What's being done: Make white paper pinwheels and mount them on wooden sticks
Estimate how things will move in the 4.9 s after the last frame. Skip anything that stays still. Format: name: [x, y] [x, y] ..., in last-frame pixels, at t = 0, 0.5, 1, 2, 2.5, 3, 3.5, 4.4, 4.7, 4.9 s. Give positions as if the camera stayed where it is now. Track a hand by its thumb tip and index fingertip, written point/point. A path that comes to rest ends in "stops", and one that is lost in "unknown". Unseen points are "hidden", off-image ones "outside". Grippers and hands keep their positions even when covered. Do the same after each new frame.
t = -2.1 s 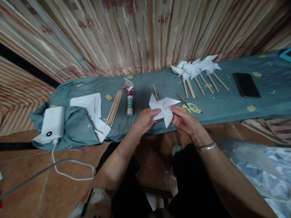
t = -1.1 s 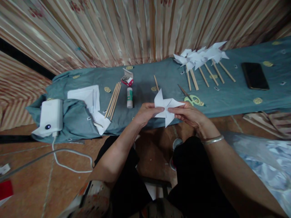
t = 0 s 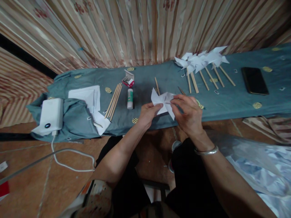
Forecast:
white paper pinwheel: [164, 102] [164, 105] [163, 105] [162, 106] [162, 103] [165, 106] [165, 106] [155, 105] [146, 93] [153, 95]
left hand: [166, 104]/[163, 104] [166, 107]/[165, 106] [166, 107]/[165, 106] [164, 107]/[164, 108] [162, 104]/[161, 105] [164, 106]/[164, 107] [162, 107]/[161, 112] [155, 108]/[153, 107] [147, 95]/[144, 94] [155, 96]/[152, 95]
right hand: [173, 105]/[168, 102] [173, 107]/[165, 105] [172, 109]/[164, 107] [171, 112]/[162, 109] [176, 104]/[178, 95] [164, 108]/[167, 102] [161, 107]/[167, 100] [174, 100]/[174, 98] [183, 102]/[181, 100] [175, 105]/[173, 104]

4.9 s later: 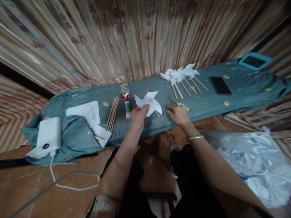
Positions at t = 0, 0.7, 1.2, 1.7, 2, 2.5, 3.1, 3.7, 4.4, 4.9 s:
white paper pinwheel: [149, 104] [146, 100] [150, 101] [155, 105] [155, 106] [155, 106] [159, 109] [160, 110] [156, 109] [159, 112]
left hand: [150, 104]/[147, 104] [148, 101]/[147, 101] [151, 103]/[150, 104] [156, 106]/[155, 105] [156, 107]/[155, 107] [155, 108]/[153, 108] [158, 111]/[158, 111] [161, 111]/[160, 112] [158, 110]/[155, 110] [160, 112]/[159, 112]
right hand: [167, 110]/[165, 109] [161, 111]/[160, 113] [167, 111]/[164, 112] [164, 111]/[162, 113] [167, 114]/[164, 115] [167, 114]/[164, 114] [165, 114]/[166, 113] [164, 115]/[166, 115] [165, 110]/[165, 105] [166, 115]/[160, 112]

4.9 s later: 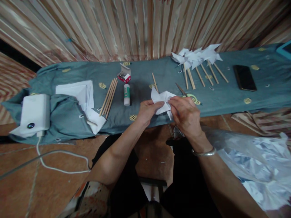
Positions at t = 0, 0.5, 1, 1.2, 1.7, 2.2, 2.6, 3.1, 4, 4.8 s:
white paper pinwheel: [163, 102] [163, 103] [163, 103] [163, 103] [163, 102] [150, 93] [152, 96] [155, 98] [166, 103] [166, 104]
left hand: [165, 102]/[164, 103] [165, 105]/[165, 104] [165, 105]/[165, 105] [165, 104]/[165, 105] [162, 102]/[161, 103] [150, 95]/[148, 96] [152, 96]/[151, 99] [154, 99]/[154, 99] [166, 104]/[166, 105] [166, 105]/[166, 107]
right hand: [172, 107]/[165, 103] [172, 108]/[164, 104] [171, 110]/[163, 105] [172, 110]/[164, 106] [172, 109]/[169, 101] [176, 101]/[173, 99] [172, 100]/[169, 101] [172, 103]/[169, 105] [169, 106]/[167, 106] [169, 106]/[169, 107]

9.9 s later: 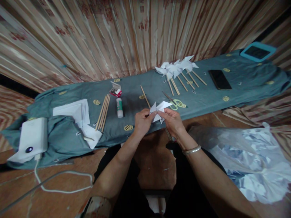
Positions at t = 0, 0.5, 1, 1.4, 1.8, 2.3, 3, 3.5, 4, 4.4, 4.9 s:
white paper pinwheel: [159, 111] [159, 111] [159, 110] [157, 110] [157, 110] [172, 104] [177, 105] [182, 107] [183, 107] [186, 106] [193, 105]
wooden stick: [146, 98] [146, 98] [146, 98] [146, 98] [146, 98] [146, 98] [146, 98] [148, 102] [148, 106] [153, 112] [159, 113]
left hand: [157, 112]/[154, 119] [158, 111]/[155, 120] [157, 111]/[156, 116] [158, 112]/[156, 109] [157, 112]/[155, 109] [153, 108]/[152, 106] [146, 105]/[148, 94] [146, 106]/[151, 107] [148, 111]/[152, 112] [154, 115]/[157, 117] [163, 115]/[166, 117]
right hand: [157, 112]/[159, 114] [157, 112]/[160, 114] [157, 111]/[159, 112] [157, 111]/[158, 112] [156, 113]/[157, 112] [172, 104]/[173, 103] [178, 105]/[177, 103] [184, 106]/[182, 105] [184, 106]/[182, 105] [187, 105]/[186, 104] [193, 104]/[194, 102]

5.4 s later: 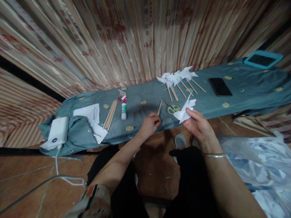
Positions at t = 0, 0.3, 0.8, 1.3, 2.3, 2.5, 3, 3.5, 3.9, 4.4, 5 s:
white paper pinwheel: [185, 111] [169, 121] [153, 131] [149, 134] [148, 132] [151, 129] stops
wooden stick: [159, 111] [154, 114] [146, 124] [146, 127] [148, 130] [149, 131] [150, 133] [150, 132] [152, 136] stops
left hand: [159, 122]/[161, 123] [151, 122]/[152, 117] [149, 137]/[151, 139] [147, 140]/[148, 144] [146, 140]/[148, 148] [145, 140]/[147, 148] [144, 142]/[146, 148] [144, 141]/[144, 148] [143, 144]/[146, 150] stops
right hand: [186, 109]/[185, 107] [171, 121]/[169, 119] [156, 131]/[154, 131] [154, 134]/[152, 135] [155, 132]/[152, 132] [157, 129]/[154, 128] stops

